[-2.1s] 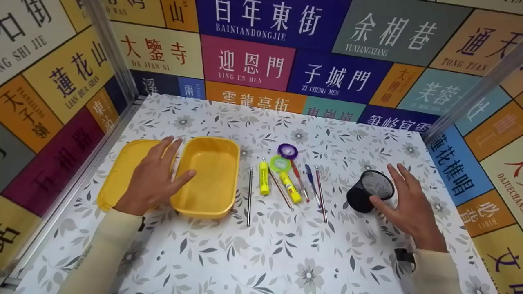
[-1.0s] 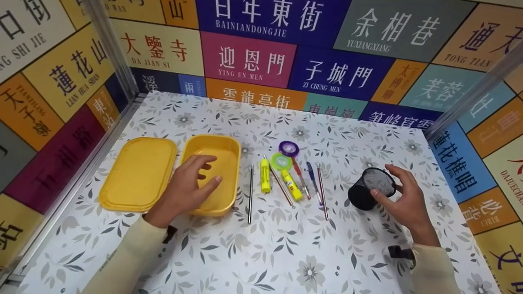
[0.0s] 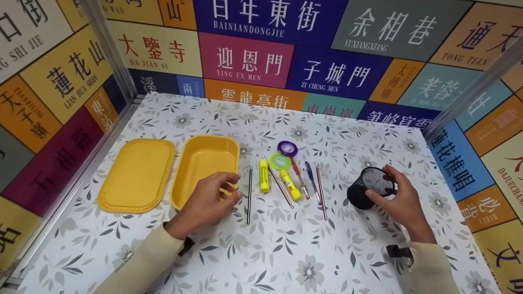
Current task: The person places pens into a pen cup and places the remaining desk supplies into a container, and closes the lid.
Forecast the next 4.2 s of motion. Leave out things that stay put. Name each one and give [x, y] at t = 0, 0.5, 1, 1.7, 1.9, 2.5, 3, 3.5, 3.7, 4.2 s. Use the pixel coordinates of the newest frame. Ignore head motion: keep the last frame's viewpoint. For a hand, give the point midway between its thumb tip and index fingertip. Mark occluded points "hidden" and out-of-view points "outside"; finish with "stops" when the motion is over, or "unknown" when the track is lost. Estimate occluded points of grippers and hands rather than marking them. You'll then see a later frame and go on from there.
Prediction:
dark striped pencil: [249, 195] [249, 195] [249, 195] [251, 194] [254, 197] [257, 204] [257, 205] [257, 205] [257, 204] [260, 199]
left hand: [247, 183] [258, 189] [267, 193] [267, 196] [267, 196] [265, 200] [263, 206] [263, 204] [264, 202] [266, 197]

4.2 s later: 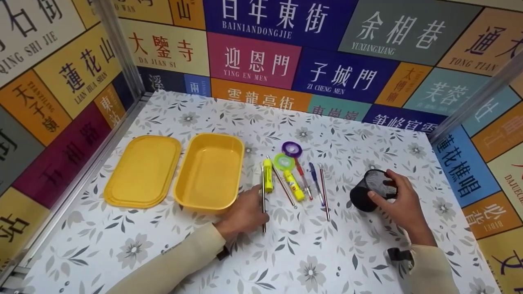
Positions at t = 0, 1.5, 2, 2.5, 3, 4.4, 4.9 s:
dark striped pencil: [264, 198] [288, 164] [309, 158] [332, 153] [360, 159] [364, 163] [364, 169]
left hand: [270, 196] [297, 165] [317, 163] [340, 158] [368, 162] [370, 165] [370, 170]

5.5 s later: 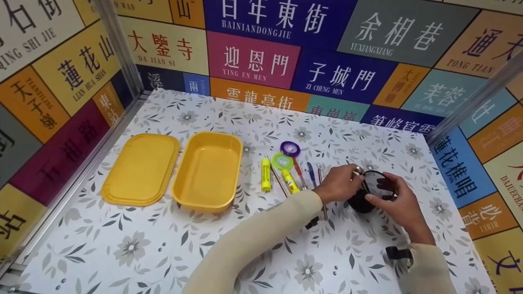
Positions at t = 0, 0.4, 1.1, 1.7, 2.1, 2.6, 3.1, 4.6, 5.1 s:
left hand: [368, 172] [355, 171] [334, 171] [315, 171] [303, 174] [292, 175] [291, 181] [288, 175] [288, 175]

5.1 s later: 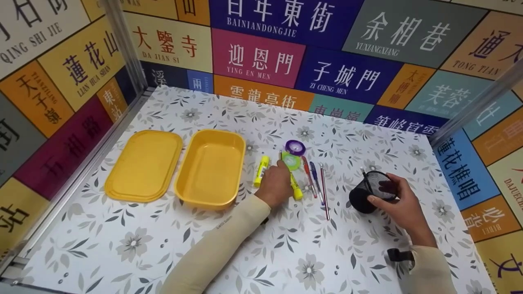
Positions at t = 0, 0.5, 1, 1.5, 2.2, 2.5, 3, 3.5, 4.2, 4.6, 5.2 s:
red striped pencil: [284, 175] [289, 166] [291, 158] [302, 155] [319, 151] [326, 153] [345, 157] [360, 164] [366, 161] [372, 164] [370, 175]
left hand: [291, 174] [295, 170] [295, 165] [308, 162] [327, 156] [333, 159] [353, 164] [368, 170] [374, 165] [377, 171] [377, 173]

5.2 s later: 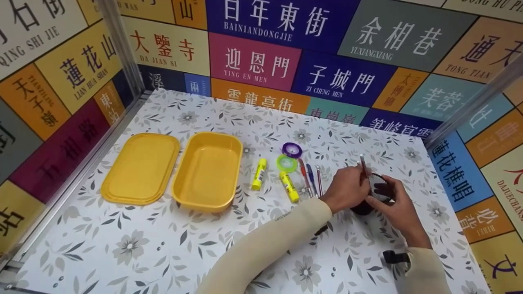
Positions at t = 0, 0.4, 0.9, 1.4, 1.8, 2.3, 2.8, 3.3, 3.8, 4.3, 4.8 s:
left hand: [373, 174] [366, 177] [364, 173] [358, 171] [348, 165] [327, 167] [318, 173] [311, 167] [314, 173] stops

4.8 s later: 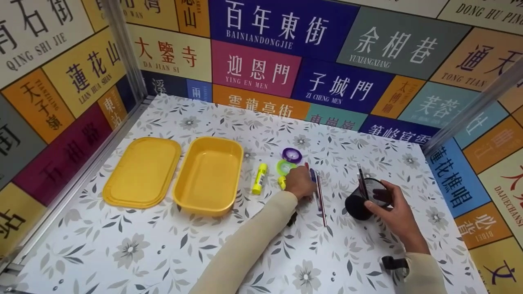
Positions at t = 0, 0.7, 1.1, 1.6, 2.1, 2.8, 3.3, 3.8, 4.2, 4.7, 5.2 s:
red-capped pen: [310, 180] [311, 179] [315, 177] [319, 174] [332, 173] [350, 175] [357, 173] [362, 179] [361, 183] [365, 190] [365, 190]
left hand: [314, 180] [313, 180] [320, 176] [326, 172] [339, 170] [357, 172] [365, 171] [368, 174] [364, 180] [360, 177] [343, 174]

